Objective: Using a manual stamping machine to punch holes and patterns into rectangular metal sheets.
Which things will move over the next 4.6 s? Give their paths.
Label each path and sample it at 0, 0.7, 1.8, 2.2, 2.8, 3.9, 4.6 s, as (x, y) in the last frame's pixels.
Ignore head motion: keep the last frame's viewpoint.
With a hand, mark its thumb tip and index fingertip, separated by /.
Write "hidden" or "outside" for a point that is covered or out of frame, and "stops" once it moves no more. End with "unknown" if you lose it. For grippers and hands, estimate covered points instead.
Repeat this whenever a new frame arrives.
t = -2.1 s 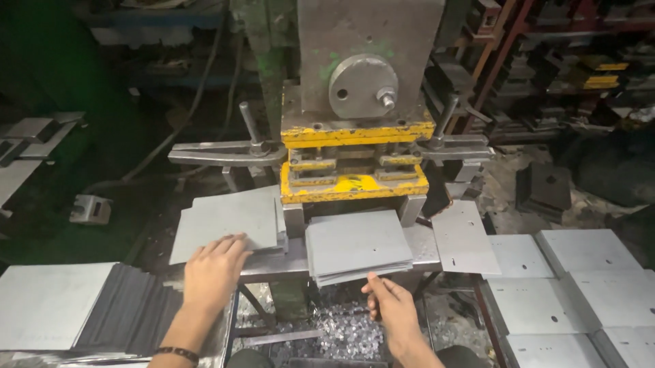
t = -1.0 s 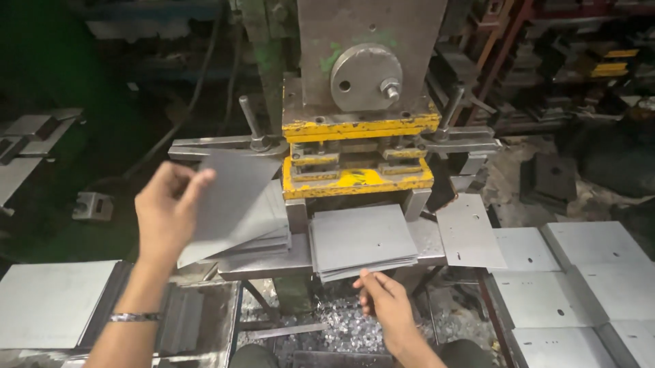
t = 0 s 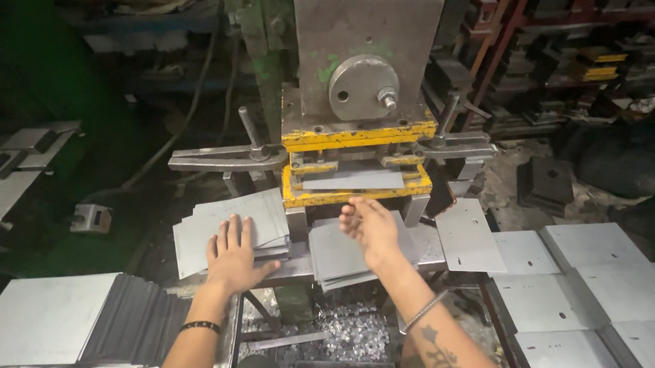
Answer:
gray rectangular metal sheet: (353, 179) (351, 177) (353, 176) (355, 180) (351, 244) stops
gray rectangular metal sheet: (239, 218) (239, 218) (239, 218) (239, 218) (234, 214) (351, 173) (355, 177)
left hand: (277, 266)/(243, 217) (276, 266)/(242, 217) (277, 267)/(243, 218) (273, 264)/(243, 218) (221, 221)/(221, 212) (280, 259)/(241, 215) (278, 262)/(242, 215)
right hand: (359, 199)/(354, 200) (353, 174)/(350, 177) (355, 175)/(351, 178) (358, 192)/(357, 196) (369, 270)/(362, 283) (364, 177)/(362, 178) (349, 170)/(347, 176)

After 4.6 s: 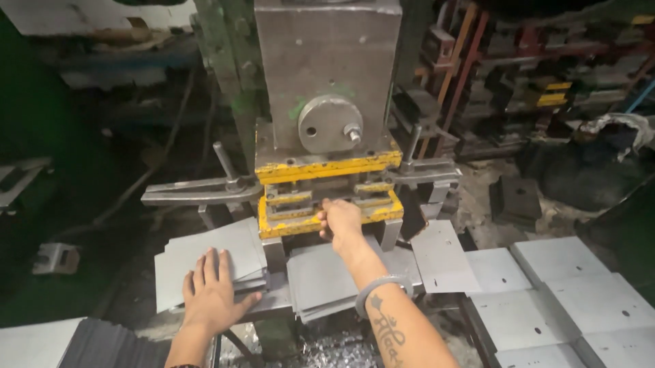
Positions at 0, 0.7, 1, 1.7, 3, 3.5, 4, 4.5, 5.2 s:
gray rectangular metal sheet: (330, 208) (327, 206) (329, 206) (324, 204) (324, 294) stops
gray rectangular metal sheet: (215, 249) (215, 249) (215, 249) (215, 249) (301, 308) (339, 219) (333, 207) stops
left hand: (257, 298)/(219, 252) (258, 300)/(219, 253) (258, 299)/(220, 252) (257, 300)/(220, 254) (270, 258)/(262, 259) (272, 296)/(235, 247) stops
right hand: (325, 201)/(323, 207) (333, 201)/(327, 208) (331, 201)/(326, 208) (335, 195)/(331, 196) (318, 329)/(311, 332) (356, 221)/(354, 224) (330, 207)/(330, 212) (330, 205)/(331, 214) (338, 207)/(336, 207)

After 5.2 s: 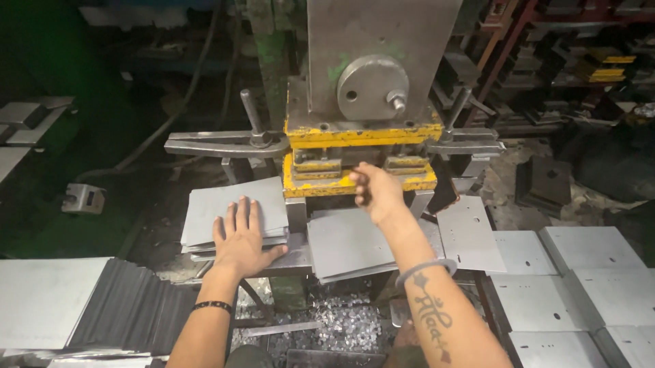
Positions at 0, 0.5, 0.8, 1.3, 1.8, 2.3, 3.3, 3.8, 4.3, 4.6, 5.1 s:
gray rectangular metal sheet: (356, 169) (359, 173) (364, 238) (348, 239) (348, 239) (348, 239) (348, 239) (348, 239) hidden hidden hidden
gray rectangular metal sheet: (235, 211) (235, 211) (235, 211) (257, 223) (364, 196) (352, 165) (353, 162) (354, 163) (359, 217) (361, 233) (353, 232)
left hand: (284, 251)/(249, 201) (283, 251)/(248, 201) (275, 246)/(249, 202) (245, 178)/(235, 188) (271, 224)/(244, 198) (278, 248)/(241, 200) (277, 250)/(242, 201) (276, 252)/(241, 202) (266, 242)/(242, 203) (236, 237)/(238, 213) (244, 240)/(245, 225)
right hand: (362, 166)/(360, 166) (367, 184)/(369, 190) (380, 262)/(381, 270) (340, 275)/(328, 275) (375, 214)/(370, 212) (356, 173)/(352, 174) (354, 158)/(351, 166) (357, 156)/(356, 156) (367, 255)/(365, 261) (370, 263)/(367, 282) (359, 278)/(356, 296)

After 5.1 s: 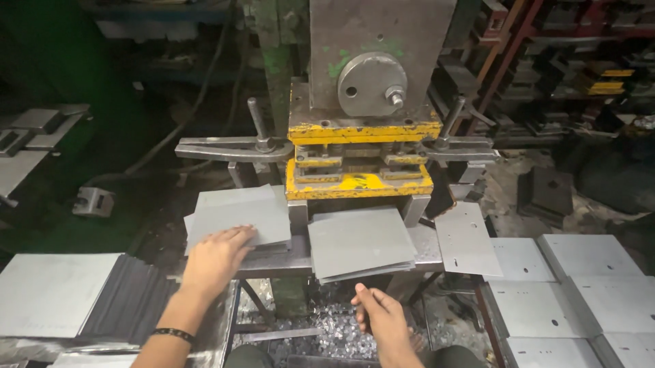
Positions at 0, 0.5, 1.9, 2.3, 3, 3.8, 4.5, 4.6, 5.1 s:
gray rectangular metal sheet: (241, 217) (280, 229) (357, 175) (355, 174) (355, 170) (365, 228) (345, 244) stops
gray rectangular metal sheet: hidden hidden (241, 212) (241, 212) (241, 212) (241, 212) (306, 264) (315, 259) (355, 178)
left hand: (249, 248)/(251, 233) (267, 206)/(262, 192) (278, 263)/(247, 210) (276, 261)/(248, 210) (275, 261)/(248, 210) (264, 249)/(245, 209) (303, 219)/(284, 243) (287, 206)/(280, 225) (281, 254)/(247, 209)
right hand: (360, 288)/(357, 305) (340, 282)/(330, 272) (357, 171)/(356, 175) (358, 169)/(354, 175) (359, 170)/(359, 170) (373, 259)/(372, 267) (327, 282)/(315, 277) (335, 271)/(325, 272) (364, 183)/(359, 186)

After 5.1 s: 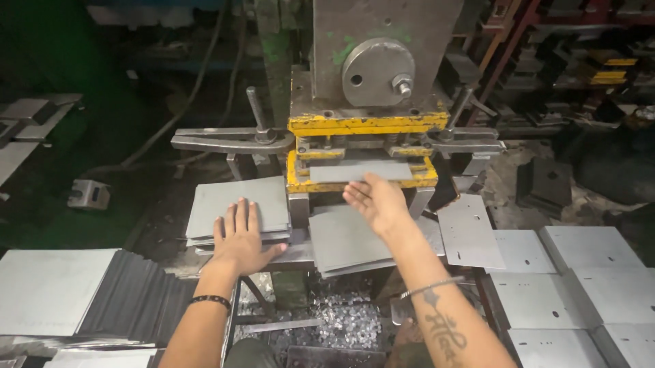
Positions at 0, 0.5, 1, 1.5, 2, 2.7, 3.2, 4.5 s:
gray rectangular metal sheet: (359, 170) (356, 165) (359, 164) (360, 165) (365, 180) (355, 232) stops
gray rectangular metal sheet: (238, 206) (238, 206) (238, 206) (238, 206) (238, 206) (258, 224) (369, 216) (358, 163)
left hand: (284, 247)/(249, 202) (284, 252)/(250, 202) (283, 251)/(250, 201) (284, 253)/(250, 202) (282, 254)/(250, 203) (239, 183)/(226, 186) (269, 209)/(256, 199) (289, 244)/(255, 197)
right hand: (369, 175)/(363, 178) (360, 164)/(354, 169) (364, 160)/(356, 167) (365, 163)/(359, 164) (373, 203)/(369, 207) (342, 267)/(332, 267) (382, 233)/(374, 228) (362, 159)/(359, 167)

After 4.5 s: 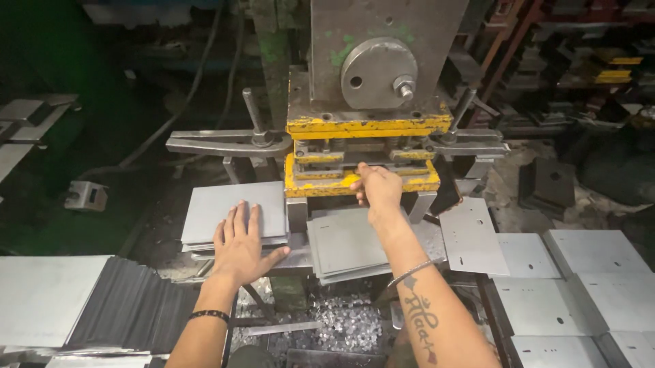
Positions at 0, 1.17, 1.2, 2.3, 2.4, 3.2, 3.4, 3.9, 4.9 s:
gray rectangular metal sheet: (358, 172) (357, 164) (357, 166) (375, 245) stops
gray rectangular metal sheet: (234, 212) (234, 212) (234, 212) (224, 193) (222, 225) (323, 287) (367, 220) (357, 173) (357, 172)
left hand: (287, 252)/(252, 204) (286, 254)/(252, 204) (286, 254)/(252, 204) (228, 203)/(224, 195) (250, 237)/(245, 221) (302, 232)/(298, 224) (273, 222)/(251, 200) (276, 263)/(249, 206) (276, 267)/(248, 209)
right hand: (362, 164)/(359, 172) (361, 158)/(367, 162) (361, 160)/(368, 166) (361, 284)/(354, 299) (359, 288)/(353, 301) (340, 285)/(333, 270) (383, 230)/(385, 218) (360, 189)/(353, 193) (358, 166)/(354, 173)

